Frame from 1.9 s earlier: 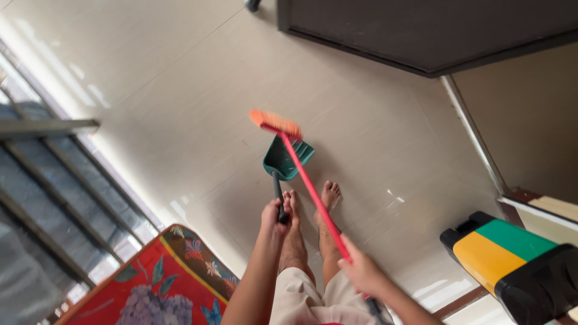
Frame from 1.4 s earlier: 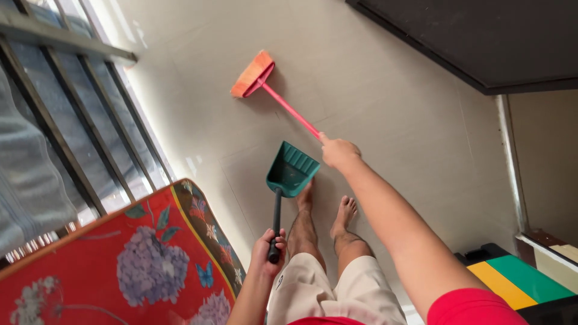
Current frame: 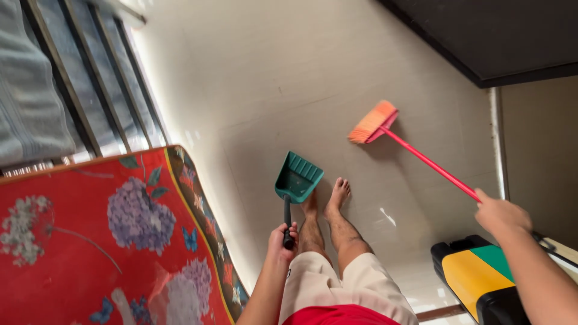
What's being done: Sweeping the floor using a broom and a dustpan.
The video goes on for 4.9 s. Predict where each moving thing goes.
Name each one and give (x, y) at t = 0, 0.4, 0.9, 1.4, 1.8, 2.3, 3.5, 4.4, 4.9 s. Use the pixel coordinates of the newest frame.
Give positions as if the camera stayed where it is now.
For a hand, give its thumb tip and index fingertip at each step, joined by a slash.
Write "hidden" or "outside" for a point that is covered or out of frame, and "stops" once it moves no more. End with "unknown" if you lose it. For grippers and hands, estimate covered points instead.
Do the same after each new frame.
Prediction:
red broom with orange bristles: (421, 157) (304, 119) (346, 123) (503, 198) (446, 114) (492, 194) (534, 289) (487, 239) (466, 172)
green dustpan with black handle: (296, 181) (302, 172) (319, 175) (381, 155) (404, 143) (402, 136) (495, 140) (497, 132) (485, 129)
left hand: (285, 222)/(291, 223) (285, 216)/(290, 218) (295, 214)/(301, 217) (350, 184)/(357, 188) (364, 169)/(367, 174) (369, 154)/(368, 155) (476, 127)/(466, 133) (491, 109)/(481, 112) (473, 110)/(466, 115)
right hand: (478, 204)/(473, 188) (337, 176)/(341, 166) (377, 154)/(374, 154) (535, 247)/(531, 247) (463, 155)/(458, 157) (498, 240)/(492, 242) outside (455, 241)/(459, 249) (439, 185)/(445, 185)

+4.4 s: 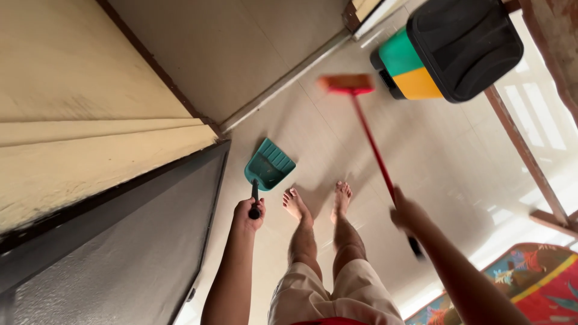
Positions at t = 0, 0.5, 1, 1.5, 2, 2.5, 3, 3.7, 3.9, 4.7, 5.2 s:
red broom with orange bristles: (376, 153) (318, 213) (303, 182) (301, 191) (347, 218) (318, 280) (321, 210) (250, 304) (252, 279) (300, 190) (271, 319)
green dustpan with black handle: (267, 169) (268, 177) (267, 191) (271, 222) (276, 228) (284, 239) (274, 254) (285, 298) (288, 305) (240, 276) (238, 277)
left hand: (253, 196)/(258, 198) (260, 206)/(265, 207) (269, 232)/(276, 227) (273, 259)/(280, 251) (282, 269)/(290, 265) (291, 266)/(295, 264) (289, 282)/(294, 278) outside outside (245, 299)/(245, 295) (243, 293)/(245, 289)
right hand: (389, 209)/(395, 187) (341, 254)/(339, 240) (345, 222)/(341, 202) (332, 221)/(327, 202) (396, 251)/(382, 227) (342, 317)/(337, 284) (354, 255)/(351, 232) (296, 283)/(277, 279) (271, 260)/(270, 252) (322, 217)/(325, 216) outside/(290, 320)

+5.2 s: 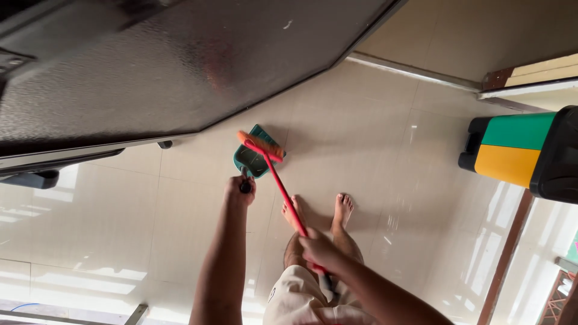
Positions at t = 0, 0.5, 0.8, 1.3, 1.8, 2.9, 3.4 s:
red broom with orange bristles: (289, 204) (341, 178) (289, 217) (319, 170) (306, 243) (328, 220) (395, 101)
green dustpan with black handle: (254, 160) (261, 163) (255, 173) (271, 205) (259, 220) (267, 218) (308, 170)
left hand: (245, 176)/(248, 175) (257, 192)/(260, 193) (256, 202)/(260, 203) (281, 243)/(287, 238) (276, 248)/(280, 245) (276, 260)/(283, 256) (306, 222)/(315, 220)
right hand: (304, 236)/(302, 220) (332, 215)/(331, 220) (309, 245)/(306, 247) (343, 203)/(347, 192) (336, 268)/(332, 251) (359, 237)/(356, 239) (371, 111)/(363, 106)

